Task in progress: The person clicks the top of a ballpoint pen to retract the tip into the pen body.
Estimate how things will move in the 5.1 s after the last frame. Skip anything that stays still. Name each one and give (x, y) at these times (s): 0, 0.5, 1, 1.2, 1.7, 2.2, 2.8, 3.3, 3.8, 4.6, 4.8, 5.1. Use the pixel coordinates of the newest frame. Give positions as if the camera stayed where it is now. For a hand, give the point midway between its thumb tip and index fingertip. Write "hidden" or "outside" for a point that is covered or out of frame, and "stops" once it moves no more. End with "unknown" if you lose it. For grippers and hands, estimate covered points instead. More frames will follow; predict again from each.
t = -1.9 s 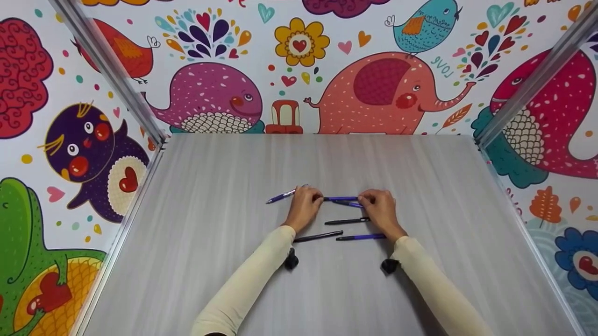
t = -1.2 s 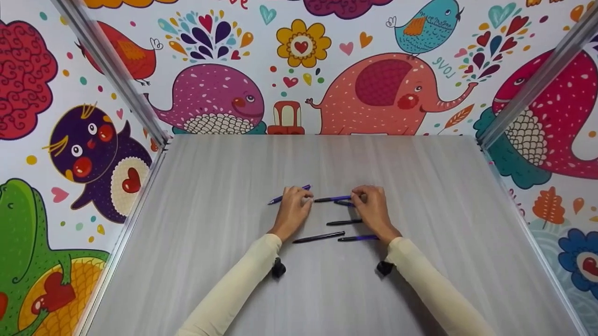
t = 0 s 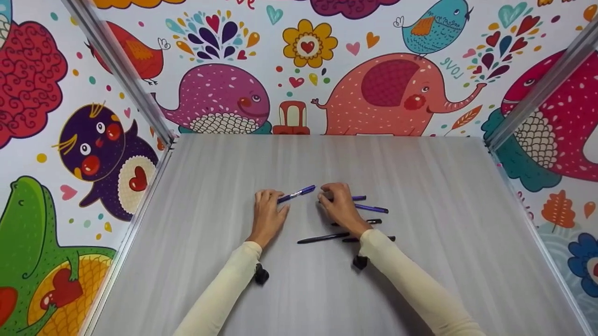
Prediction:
blue click pen with white label: (293, 195) (294, 195) (295, 195) (301, 195) (314, 196) (333, 202) (346, 209) (357, 214) (360, 219) (359, 223) (358, 225) (358, 229)
left hand: (286, 204) (284, 206) (285, 205) (288, 206) (301, 209) (320, 215) (332, 221) (345, 228) (352, 236) (354, 248) stops
right hand: (319, 197) (315, 199) (314, 197) (317, 195) (333, 192) (352, 198) (367, 206) (376, 208) (375, 207) (366, 208) (364, 210) (360, 214)

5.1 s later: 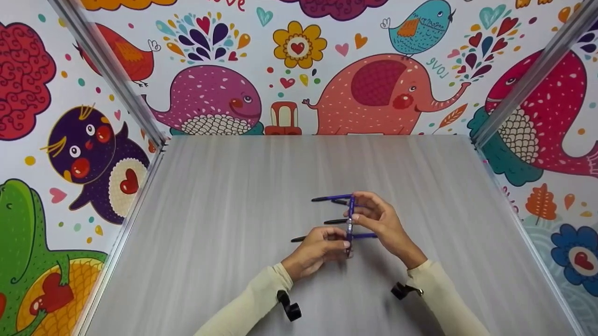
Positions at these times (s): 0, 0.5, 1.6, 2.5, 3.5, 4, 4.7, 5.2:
blue click pen with white label: (350, 225) (349, 230) (348, 233) (340, 225) (324, 222) (316, 221) (310, 220) (310, 222)
left hand: (350, 247) (351, 249) (350, 251) (332, 243) (312, 234) (304, 230) (297, 226) (297, 228)
right hand: (352, 210) (347, 215) (346, 219) (355, 211) (349, 218) (341, 220) (334, 223) (334, 224)

